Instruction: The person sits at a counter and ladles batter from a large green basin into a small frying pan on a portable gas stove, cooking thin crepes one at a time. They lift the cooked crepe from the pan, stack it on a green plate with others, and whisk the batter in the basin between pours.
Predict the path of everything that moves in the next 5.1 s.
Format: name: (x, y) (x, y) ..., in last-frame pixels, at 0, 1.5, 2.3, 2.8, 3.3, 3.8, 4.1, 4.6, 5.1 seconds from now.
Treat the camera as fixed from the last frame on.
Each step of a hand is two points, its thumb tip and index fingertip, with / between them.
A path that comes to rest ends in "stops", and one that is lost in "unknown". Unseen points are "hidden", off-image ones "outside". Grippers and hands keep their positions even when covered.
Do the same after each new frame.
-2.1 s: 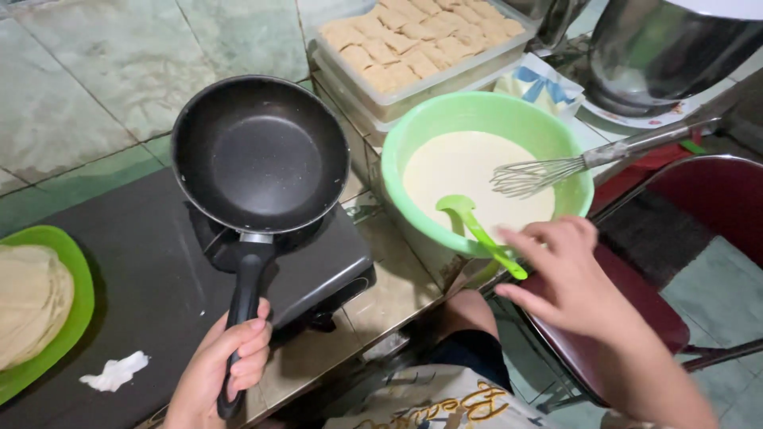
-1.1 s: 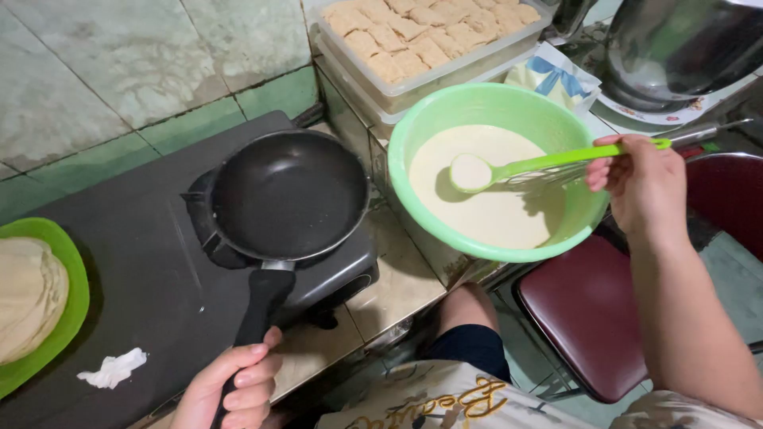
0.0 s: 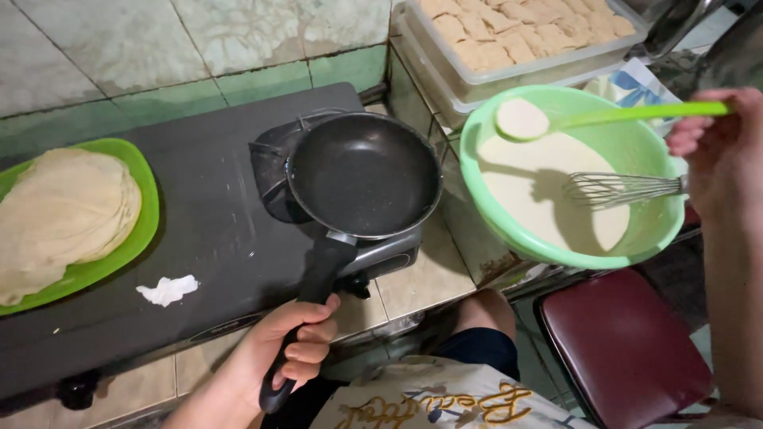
small black frying pan: (359, 193) (359, 179) (364, 158) (357, 161) (352, 173) (363, 170) (362, 169) (353, 172) (304, 143)
green plastic ladle: (602, 116) (412, 153) (405, 141) (407, 152) (411, 166) (422, 161) (452, 125) (452, 111) (607, 136)
left hand: (319, 311)/(324, 305) (318, 304)/(322, 301) (332, 302)/(331, 300) (329, 301)/(328, 297) (320, 291)/(320, 291) (319, 301)/(325, 297) (319, 312)/(323, 306) (308, 297)/(316, 293) (282, 246)/(288, 244)
right hand: (741, 109)/(701, 120) (436, 182)/(427, 163) (451, 187)/(430, 167) (456, 196)/(432, 174) (450, 204)/(429, 181) (462, 195)/(445, 176) (505, 127)/(486, 118) (535, 72)/(509, 85) (680, 161)/(678, 129)

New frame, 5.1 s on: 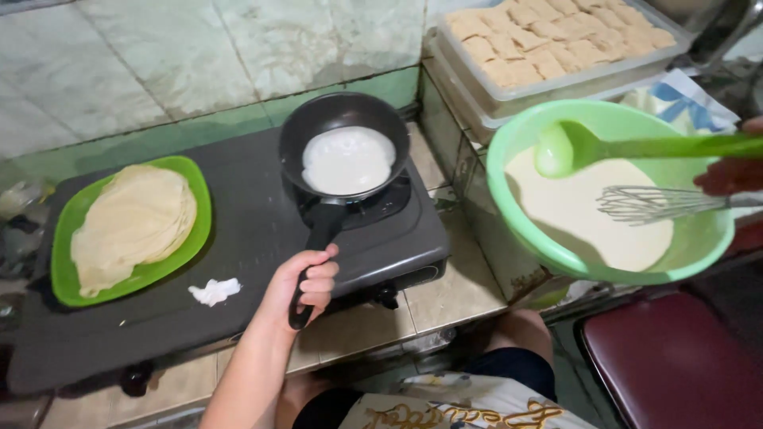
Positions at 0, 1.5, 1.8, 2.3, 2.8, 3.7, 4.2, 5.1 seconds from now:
green plastic ladle: (650, 148) (610, 249) (612, 256) (607, 264) (595, 266) hidden hidden hidden
thin cooked crepe: (141, 217) (141, 217) (141, 217) (141, 217) (141, 217) (141, 217) (118, 209) (126, 169)
left hand: (321, 254)/(326, 252) (323, 253)/(339, 249) (309, 250)/(351, 244) (304, 254)/(357, 251) (297, 258)/(349, 252) (113, 250)/(104, 237) (141, 236)/(131, 234) (77, 180)/(73, 174)
right hand: (733, 172)/(730, 139) (622, 306)/(614, 268) (623, 303)/(625, 275) (617, 309)/(628, 272) (552, 368)/(562, 365) (195, 208)/(183, 200) (158, 233)/(152, 218) (128, 150)/(132, 143)

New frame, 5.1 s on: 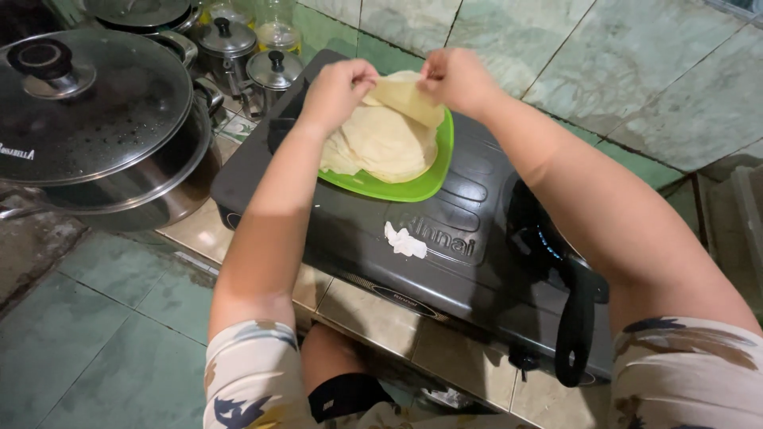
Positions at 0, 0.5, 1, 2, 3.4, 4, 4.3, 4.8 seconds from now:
thin cooked crepe: (405, 98) (416, 73) (392, 93) (377, 126) (370, 130) stops
left hand: (372, 83)/(372, 76) (386, 30)/(387, 32) (369, 88)/(370, 85) (358, 95)/(357, 93) (397, 157)/(400, 128) (405, 220)/(427, 201) (450, 284)/(465, 275) outside
right hand: (421, 85)/(426, 81) (457, 41)/(462, 41) (426, 86)/(427, 82) (428, 140)/(418, 127) (542, 120)/(539, 81) (607, 362)/(612, 345) outside outside

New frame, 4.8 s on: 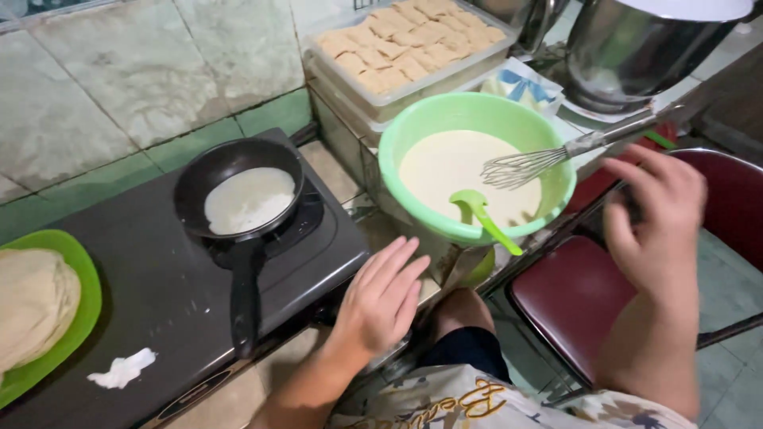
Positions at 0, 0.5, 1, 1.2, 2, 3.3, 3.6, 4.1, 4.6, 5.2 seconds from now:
green plastic ladle: (485, 219) (491, 218) (451, 161) (445, 149) (468, 112) (452, 147) (467, 135) (457, 141) (453, 136) (470, 114)
left hand: (413, 283)/(417, 258) (438, 243)/(435, 204) (413, 189)/(403, 163) (411, 188)/(402, 158) (408, 184)/(407, 160) (407, 183)/(410, 160) stops
right hand: (614, 202)/(611, 171) (500, 245)/(490, 228) (454, 172)/(449, 164) (445, 155)/(438, 151) (461, 117)/(475, 122) (441, 123)/(450, 137) (447, 112)/(466, 123) (443, 119)/(455, 137) (444, 106)/(454, 130) (454, 109)/(473, 118)

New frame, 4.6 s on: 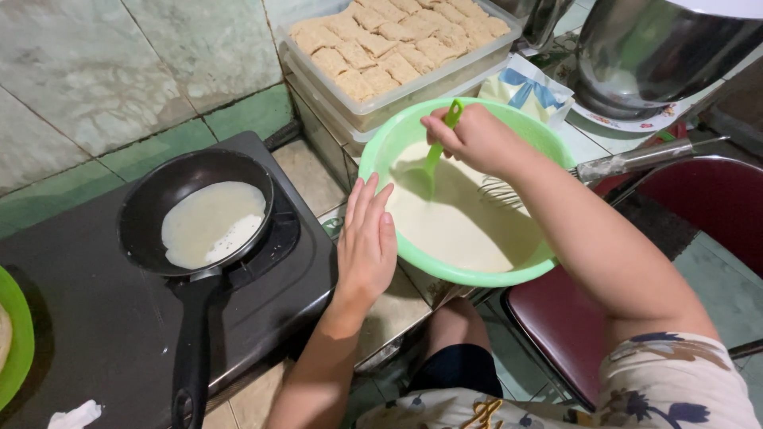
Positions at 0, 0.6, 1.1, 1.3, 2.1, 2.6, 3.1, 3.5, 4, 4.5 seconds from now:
green plastic ladle: (436, 150) (455, 123) (435, 153) (430, 159) (448, 200) (447, 147) (462, 137) (435, 156) (440, 177) (449, 151)
right hand: (424, 121)/(437, 145) (436, 120)/(459, 128) (419, 146)/(430, 148) (418, 146)/(426, 157) (414, 169)/(442, 193) (435, 110)/(449, 138) (439, 111)/(454, 121) (418, 151)/(431, 154) (422, 152)/(439, 174) (432, 119)/(443, 133)

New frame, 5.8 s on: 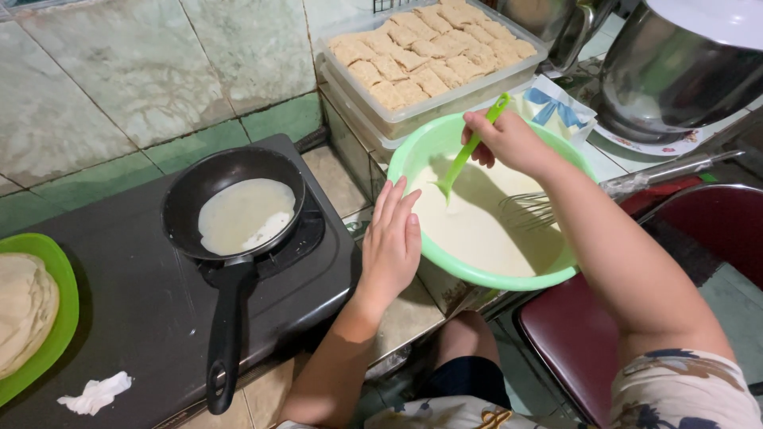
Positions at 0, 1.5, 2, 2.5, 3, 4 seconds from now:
green plastic ladle: (467, 149) (480, 147) (478, 176) (476, 170) (477, 161) (477, 170)
right hand: (466, 116)/(468, 144) (475, 105)/(482, 136) (459, 131)/(474, 160) (459, 131)/(474, 159) (465, 122)/(476, 149) (460, 136)/(472, 161)

